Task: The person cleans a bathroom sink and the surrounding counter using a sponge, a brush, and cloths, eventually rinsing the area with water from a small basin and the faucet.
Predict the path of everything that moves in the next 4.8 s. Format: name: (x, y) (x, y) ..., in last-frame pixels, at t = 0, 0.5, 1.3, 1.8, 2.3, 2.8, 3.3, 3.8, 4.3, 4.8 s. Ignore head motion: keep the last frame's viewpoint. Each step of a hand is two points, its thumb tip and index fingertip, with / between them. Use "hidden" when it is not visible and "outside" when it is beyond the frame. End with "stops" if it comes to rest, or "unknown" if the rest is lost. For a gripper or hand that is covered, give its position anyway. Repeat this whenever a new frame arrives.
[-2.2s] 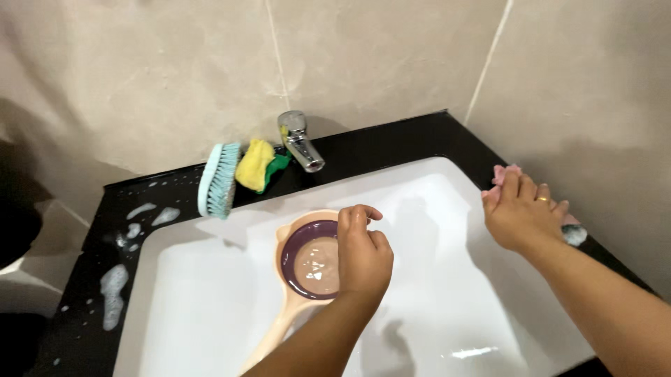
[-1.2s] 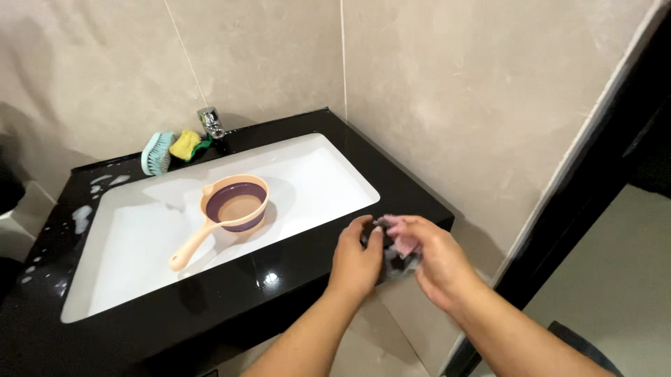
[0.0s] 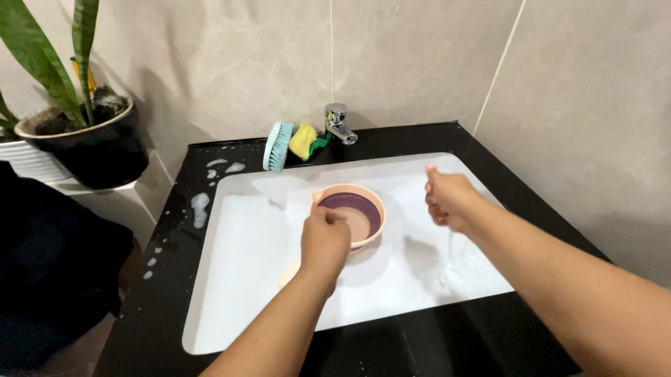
pink and gray cloth: (435, 201) (360, 184) (362, 225) (369, 162) (380, 124) (389, 114) (401, 135) (437, 105) (371, 48) (454, 77)
left hand: (342, 228)/(345, 219) (338, 187)/(339, 186) (354, 228)/(354, 217) (383, 127)/(381, 137) (383, 123)/(361, 119) (402, 119)/(386, 117) (372, 114)/(368, 114) (391, 107)/(383, 111) (384, 122)/(384, 125) (385, 126)/(387, 130)
right hand: (427, 162)/(431, 188) (381, 190)/(377, 197) (392, 199)/(387, 204) (393, 143)/(366, 166) (369, 117)/(365, 116) (396, 96)/(400, 122) (396, 120)/(392, 136) (451, 67)/(436, 81) (368, 77)/(363, 81) (428, 49)/(422, 53)

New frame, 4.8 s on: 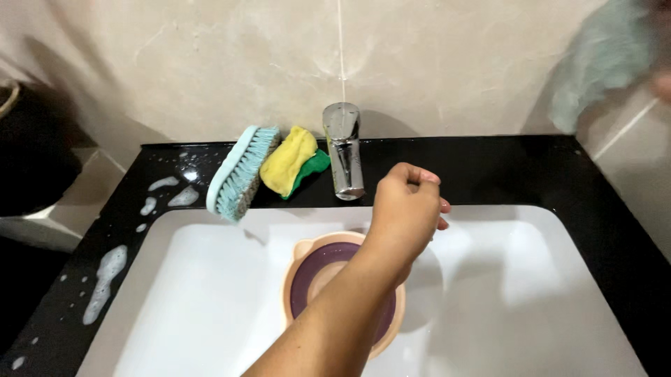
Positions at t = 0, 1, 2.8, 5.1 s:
pink and gray cloth: (598, 63) (619, 41) (194, 54) hidden
left hand: (428, 178)/(432, 180) (453, 173)/(457, 175) (257, 23)/(229, 14) unknown
right hand: outside outside (296, 41)/(295, 25) (334, 100)/(335, 98)

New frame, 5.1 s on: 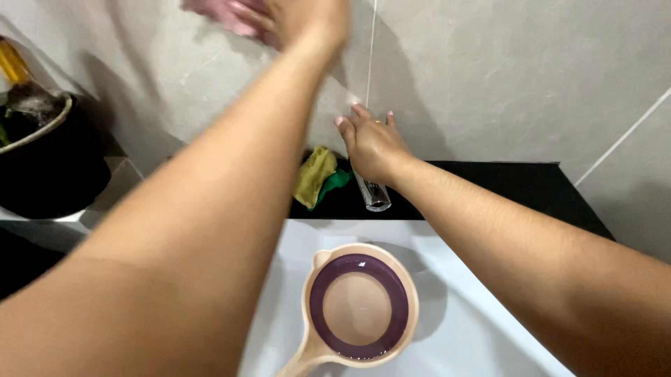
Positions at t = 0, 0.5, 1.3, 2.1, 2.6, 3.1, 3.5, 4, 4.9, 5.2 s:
pink and gray cloth: hidden (243, 11) (434, 263) (342, 299) (338, 301) (340, 294) (301, 282) (295, 214) (316, 170) (313, 172)
light blue scrub brush: hidden hidden (267, 199) (254, 296) (296, 300) stops
yellow and green sponge: (319, 177) (319, 177) (319, 177) (319, 177) (302, 167) (276, 245) (256, 305) stops
right hand: (343, 122)/(343, 121) (426, 128)/(412, 132) (453, 216)/(417, 223) (340, 297)/(347, 290) (346, 312)/(337, 291) (342, 295)/(342, 282) (276, 215)/(273, 234) (268, 172)/(265, 194) (313, 196)/(320, 181) (303, 223)/(302, 210)

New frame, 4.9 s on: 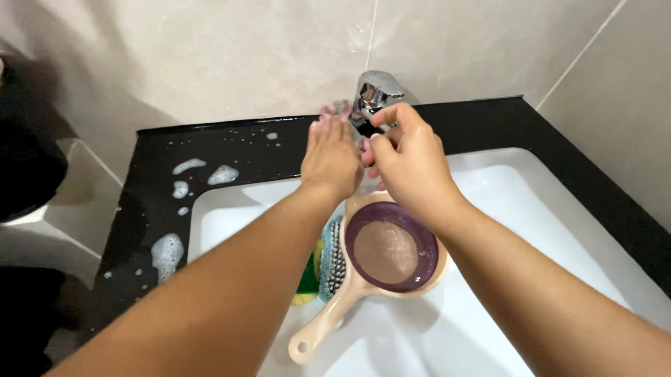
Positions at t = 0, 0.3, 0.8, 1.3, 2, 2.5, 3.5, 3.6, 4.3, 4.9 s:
pink and gray cloth: (341, 128) (337, 131) (132, 173) (84, 350) outside outside outside outside hidden hidden
left hand: (360, 147)/(339, 116) (352, 150)/(330, 115) (184, 175)/(123, 157) (163, 346)/(51, 341) outside outside unknown
right hand: (379, 139)/(379, 125) (368, 168)/(359, 158) (323, 235)/(312, 218) outside/(318, 297) outside unknown

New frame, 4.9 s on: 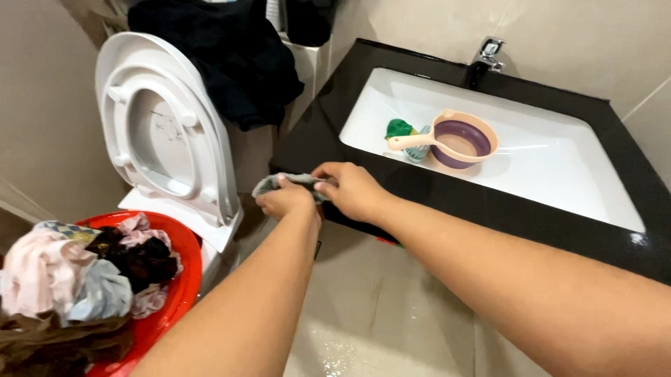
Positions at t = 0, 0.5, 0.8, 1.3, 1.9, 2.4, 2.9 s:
pink and gray cloth: (290, 186) (380, 209) (564, 250) outside outside (498, 172) (657, 251)
left hand: (278, 180)/(263, 195) (371, 218)/(360, 226) (560, 265)/(548, 263) outside outside/(640, 208) (482, 167)/(471, 165) (600, 243)/(598, 213)
right hand: (312, 185)/(311, 175) (526, 184)/(508, 169) outside outside outside (467, 191)/(488, 157) (630, 254)/(666, 239)

